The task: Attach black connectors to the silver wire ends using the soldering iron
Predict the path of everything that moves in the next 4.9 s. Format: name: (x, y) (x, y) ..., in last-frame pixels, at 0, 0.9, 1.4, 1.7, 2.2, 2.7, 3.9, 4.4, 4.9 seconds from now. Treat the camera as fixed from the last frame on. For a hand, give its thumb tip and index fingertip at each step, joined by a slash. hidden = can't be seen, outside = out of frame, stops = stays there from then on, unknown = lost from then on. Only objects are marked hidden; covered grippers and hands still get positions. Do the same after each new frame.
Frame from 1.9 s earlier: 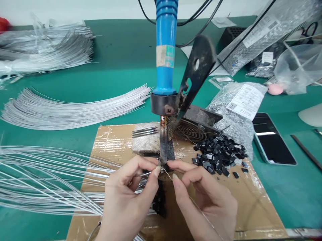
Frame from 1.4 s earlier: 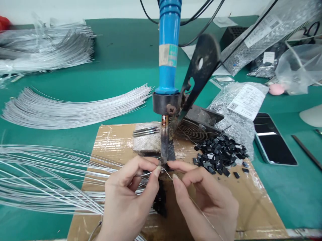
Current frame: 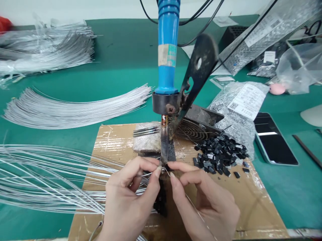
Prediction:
thin solder wire: (194, 208) (194, 206) (194, 206) (195, 206) (256, 182) (249, 181) (257, 195) (257, 196) (254, 196)
small bunch of silver wires: (92, 173) (91, 174) (92, 173) (92, 173) (66, 173) hidden hidden hidden hidden
small bunch of silver wires: hidden hidden hidden hidden hidden hidden (74, 116) (47, 127) (65, 121)
left hand: (158, 170)/(160, 176) (159, 171)/(161, 177) (159, 169)/(160, 175) (157, 169)/(159, 176) (136, 170)/(141, 173) (118, 112)/(117, 105) (114, 106)/(113, 102) (99, 113)/(99, 116) (113, 105)/(113, 105)
right hand: (175, 180)/(176, 191) (174, 180)/(175, 190) (175, 178)/(176, 191) (174, 177)/(177, 192) (270, 170)/(235, 166) (256, 169)/(232, 168) (241, 167)/(221, 169) (238, 165)/(220, 168) (236, 166)/(219, 169)

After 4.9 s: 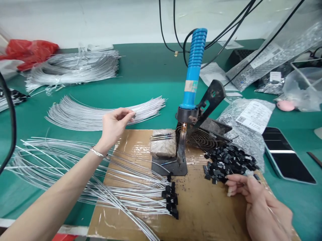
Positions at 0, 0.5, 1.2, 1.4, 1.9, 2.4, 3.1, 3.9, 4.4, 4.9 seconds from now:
thin solder wire: (267, 208) (259, 213) (207, 210) (207, 212) (206, 213) (208, 210) (209, 210) (207, 207) (207, 206) (208, 205)
small bunch of silver wires: (98, 123) (101, 139) (107, 172) (108, 173) (106, 177) (107, 185) (116, 175) stops
right hand: (246, 176)/(230, 179) (248, 187)/(227, 191) (179, 195)/(183, 213) (178, 196)/(178, 210) (174, 200)/(179, 215) (183, 194)/(181, 210) (182, 192)/(180, 201) (182, 190)/(175, 189) (182, 188)/(176, 194) (183, 190)/(178, 197)

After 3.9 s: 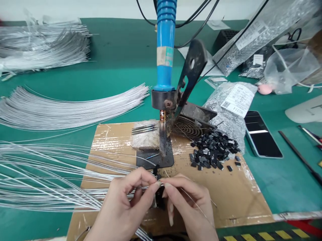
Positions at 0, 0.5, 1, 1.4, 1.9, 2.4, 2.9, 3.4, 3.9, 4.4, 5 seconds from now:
thin solder wire: (191, 199) (191, 198) (192, 196) (193, 194) (193, 194) (192, 196) (193, 198) (192, 197) (193, 196) (193, 194) (196, 192)
small bunch of silver wires: (86, 181) (85, 181) (86, 181) (87, 181) (87, 179) (87, 177) (87, 177) (88, 176) stops
right hand: (166, 185)/(159, 184) (165, 184)/(160, 189) (167, 185)/(162, 192) (167, 185)/(165, 196) (168, 181)/(163, 193) (169, 181)/(162, 189) (169, 181)/(164, 193) (169, 179)/(162, 188) (166, 180)/(161, 183) (168, 181)/(162, 187) (169, 180)/(163, 187)

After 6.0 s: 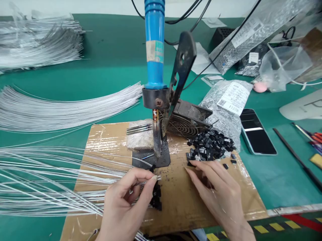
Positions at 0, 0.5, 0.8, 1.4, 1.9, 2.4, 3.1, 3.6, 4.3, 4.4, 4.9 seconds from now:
thin solder wire: (214, 195) (219, 199) (209, 198) (197, 199) (196, 199) (188, 188) (186, 196) (188, 190) stops
small bunch of silver wires: (83, 177) (83, 178) (82, 177) (83, 176) (83, 176) (83, 173) (82, 167) stops
small black connector: (191, 164) (187, 172) (176, 178) (164, 180) (163, 180) (164, 176) (159, 165) (159, 160) stops
left hand: (150, 179)/(152, 183) (152, 181)/(154, 185) (151, 179)/(154, 186) (156, 182)/(157, 190) (159, 184)/(157, 192) (159, 178)/(157, 184) (153, 168)/(152, 174) (152, 161)/(153, 168) stops
right hand: (193, 169)/(192, 165) (190, 170)/(187, 170) (177, 173)/(176, 176) (165, 176)/(163, 182) (164, 177)/(162, 183) (188, 177)/(177, 167) (171, 175)/(174, 191) (170, 172)/(176, 187) stops

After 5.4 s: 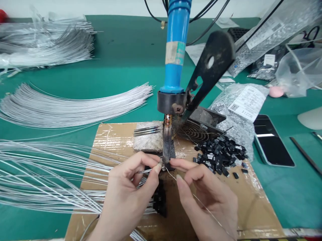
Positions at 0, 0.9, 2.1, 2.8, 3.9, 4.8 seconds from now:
thin solder wire: (198, 200) (198, 201) (198, 201) (198, 201) (193, 208) (192, 208)
right hand: (178, 177)/(184, 194) (178, 175)/(182, 193) (177, 177)/(181, 193) (176, 177)/(179, 191) (177, 178)/(176, 191) (176, 179)/(173, 190)

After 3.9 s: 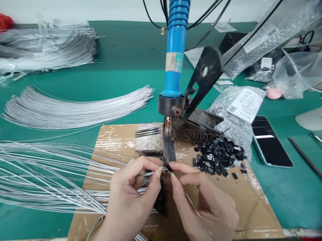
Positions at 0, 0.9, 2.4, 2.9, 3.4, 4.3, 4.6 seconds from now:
thin solder wire: (193, 206) (192, 206) hidden (231, 181) (219, 189) (191, 210) (195, 208)
small bunch of silver wires: hidden hidden (73, 115) (49, 134) (50, 174) (80, 174) (85, 179)
left hand: (157, 168)/(161, 177) (157, 169)/(162, 176) (116, 116)/(113, 118) (103, 116)/(105, 114) (108, 178)/(102, 194) (144, 197)/(150, 191) (162, 188)/(155, 204)

